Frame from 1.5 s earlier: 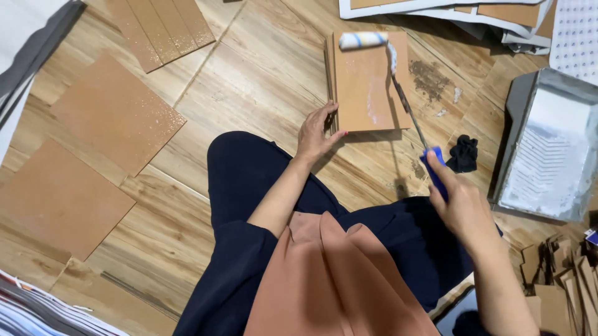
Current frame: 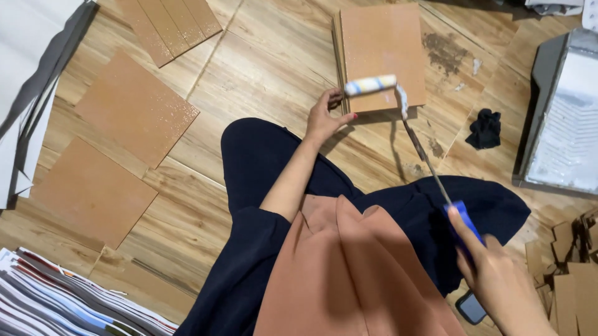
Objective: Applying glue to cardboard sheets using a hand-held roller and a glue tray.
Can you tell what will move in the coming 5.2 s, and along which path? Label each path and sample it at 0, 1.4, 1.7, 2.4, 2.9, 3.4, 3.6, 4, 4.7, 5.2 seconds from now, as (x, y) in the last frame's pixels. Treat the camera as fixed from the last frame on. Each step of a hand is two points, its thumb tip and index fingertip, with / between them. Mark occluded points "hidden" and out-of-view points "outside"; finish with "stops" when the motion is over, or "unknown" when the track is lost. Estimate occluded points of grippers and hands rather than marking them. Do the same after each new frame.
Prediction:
paint roller with blue handle: (416, 145) (426, 164) (535, 156) (575, 173) (562, 151) stops
brown cardboard sheet: (383, 58) (383, 58) (383, 58) (383, 58) (383, 58) (380, 54) (381, 51) (379, 56) (380, 73) (386, 71)
left hand: (356, 116)/(341, 91) (308, 107)/(305, 91) (314, 105)/(315, 91) (340, 124)/(347, 91) (343, 116)/(346, 77) (346, 109)/(346, 77) (349, 106)/(348, 73) (342, 81)/(341, 73) (340, 102)/(340, 94) (352, 95)/(346, 95)
right hand: (459, 255)/(452, 212) (465, 274)/(463, 228) (557, 278)/(597, 235) (547, 195)/(541, 205) (440, 90)/(435, 82) (441, 78)/(431, 76) (438, 80)/(430, 78) (430, 90)/(425, 93) (430, 108)/(423, 113) (440, 103)/(432, 109)

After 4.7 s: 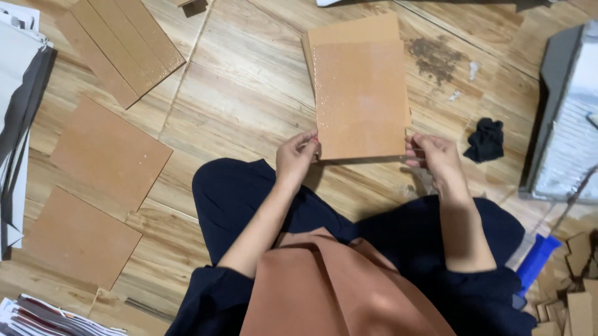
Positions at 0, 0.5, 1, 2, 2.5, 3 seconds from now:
brown cardboard sheet: (361, 100) (366, 97) (367, 88) (338, 72) (244, 79) (243, 75)
left hand: (314, 142)/(315, 131) (327, 134)/(323, 129) (331, 116)/(325, 118) (291, 109)/(285, 93) (208, 119)/(203, 106) (229, 110)/(219, 93)
right hand: (417, 136)/(410, 140) (427, 133)/(419, 137) (422, 121)/(418, 126) (393, 106)/(395, 108) (293, 104)/(298, 105) (381, 114)/(377, 104)

